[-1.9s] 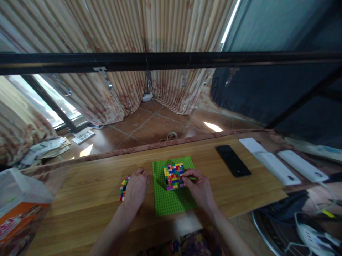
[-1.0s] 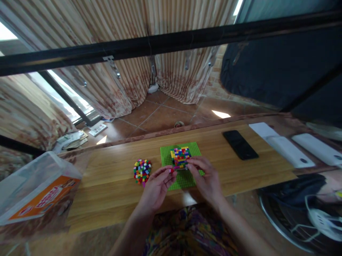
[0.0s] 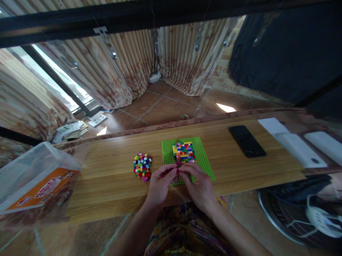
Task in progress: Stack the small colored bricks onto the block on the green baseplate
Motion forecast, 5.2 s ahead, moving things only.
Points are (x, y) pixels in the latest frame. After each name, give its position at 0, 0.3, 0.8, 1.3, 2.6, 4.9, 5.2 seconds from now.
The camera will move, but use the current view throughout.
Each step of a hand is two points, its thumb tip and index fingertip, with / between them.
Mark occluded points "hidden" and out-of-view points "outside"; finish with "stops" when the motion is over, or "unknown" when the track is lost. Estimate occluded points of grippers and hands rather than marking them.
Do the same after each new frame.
small magenta brick: (178, 170) (190, 159) (189, 154) hidden hidden hidden hidden
left hand: (179, 171)/(177, 167) (177, 169)/(176, 168) (176, 170)/(175, 168) (177, 170)/(175, 168) (184, 156)/(186, 157) unknown
right hand: (181, 173)/(177, 172) (193, 162)/(189, 159) (191, 155)/(189, 154) (189, 154)/(192, 152) (196, 156)/(196, 153) (183, 149)/(186, 155) (184, 148)/(186, 154)

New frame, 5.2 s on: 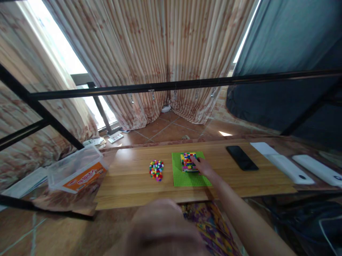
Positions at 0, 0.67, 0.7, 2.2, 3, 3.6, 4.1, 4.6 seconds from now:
right hand: (190, 157)/(192, 164) (196, 156)/(192, 164) (196, 156)/(192, 164) (201, 159)/(195, 165) (201, 158)/(198, 160) (192, 158)/(196, 153) (192, 159)/(196, 153) (202, 159)/(201, 157)

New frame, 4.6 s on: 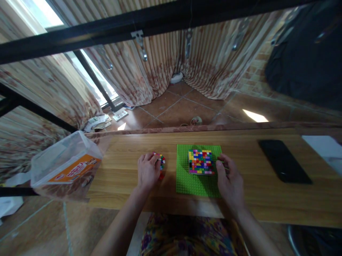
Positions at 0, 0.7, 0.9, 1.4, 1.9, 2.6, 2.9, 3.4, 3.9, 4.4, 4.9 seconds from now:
left hand: (159, 160)/(161, 158) (198, 165)/(200, 165) (198, 165)/(201, 164) (198, 163)/(199, 165) (198, 163)/(199, 165) (194, 162)/(194, 152) (194, 162)/(194, 152) (194, 160)/(190, 146) (195, 160)/(189, 147) (196, 159)/(191, 148) (192, 151)/(195, 150)
right hand: (219, 163)/(218, 156) (221, 165)/(217, 160) (220, 165)/(216, 161) (219, 166)/(214, 162) (218, 165)/(214, 162) (214, 167)/(208, 163) (214, 167)/(207, 164) (216, 154)/(212, 148) (207, 154)/(204, 148) (209, 153)/(204, 147) (200, 154)/(202, 144)

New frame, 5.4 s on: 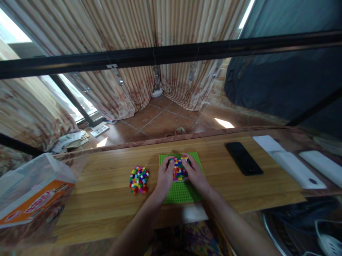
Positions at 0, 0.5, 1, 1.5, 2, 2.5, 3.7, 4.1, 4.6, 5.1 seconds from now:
small white brick: hidden hidden hidden hidden (142, 175) (154, 183) (178, 171) (182, 170) hidden hidden
left hand: (173, 163)/(175, 160) (179, 169)/(174, 158) (138, 173)/(139, 169) (133, 174)/(137, 172) (143, 177)/(145, 173) (155, 186)/(155, 185) (178, 192)/(178, 175) (181, 193)/(180, 173) (181, 194)/(180, 173) (169, 184)/(167, 175)
right hand: (183, 160)/(181, 155) (186, 157)/(180, 159) (187, 158)/(182, 159) (187, 158)/(182, 158) (175, 166)/(171, 162) (156, 184)/(149, 182) (179, 172)/(177, 172) (184, 169)/(184, 166) (180, 168)/(184, 163) (183, 170)/(181, 165)

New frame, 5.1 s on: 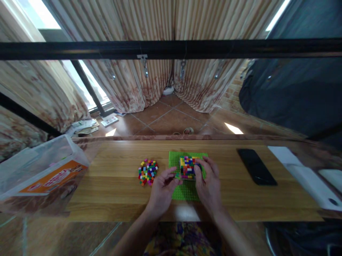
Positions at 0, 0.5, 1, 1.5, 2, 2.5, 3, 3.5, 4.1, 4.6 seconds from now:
small green brick: hidden hidden hidden hidden hidden hidden hidden (180, 181) (184, 169) (183, 168)
left hand: (181, 179)/(179, 170) (180, 185)/(179, 175) (177, 184)/(177, 179) (176, 183)/(177, 179) (174, 183)/(176, 179) (174, 183)/(177, 180) (176, 179)/(175, 175) (179, 183)/(182, 177) (182, 170)/(187, 169) (182, 172)/(184, 168)
right hand: (196, 168)/(194, 163) (183, 183)/(177, 180) (189, 173)/(186, 170) (189, 170)/(187, 169) (193, 167)/(195, 160) (190, 166)/(194, 158) (190, 166)/(191, 158) (186, 182)/(181, 177) (199, 177)/(194, 172) (188, 166)/(191, 158)

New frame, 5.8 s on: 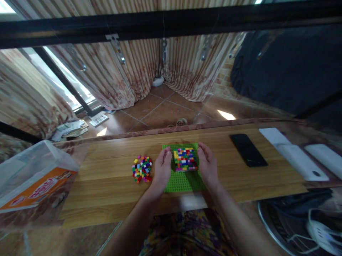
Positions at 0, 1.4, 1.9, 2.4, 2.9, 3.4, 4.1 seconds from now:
left hand: (171, 153)/(172, 150) (183, 155)/(180, 150) (177, 147)/(182, 149) (179, 149)/(181, 151) (181, 151)/(182, 151) (178, 152)/(178, 148) (147, 187)/(151, 182)
right hand: (200, 150)/(198, 144) (192, 149)/(186, 149) (189, 147)/(183, 147) (187, 148)/(185, 150) (187, 149)/(184, 150) (188, 149)/(184, 148) (193, 151)/(187, 148)

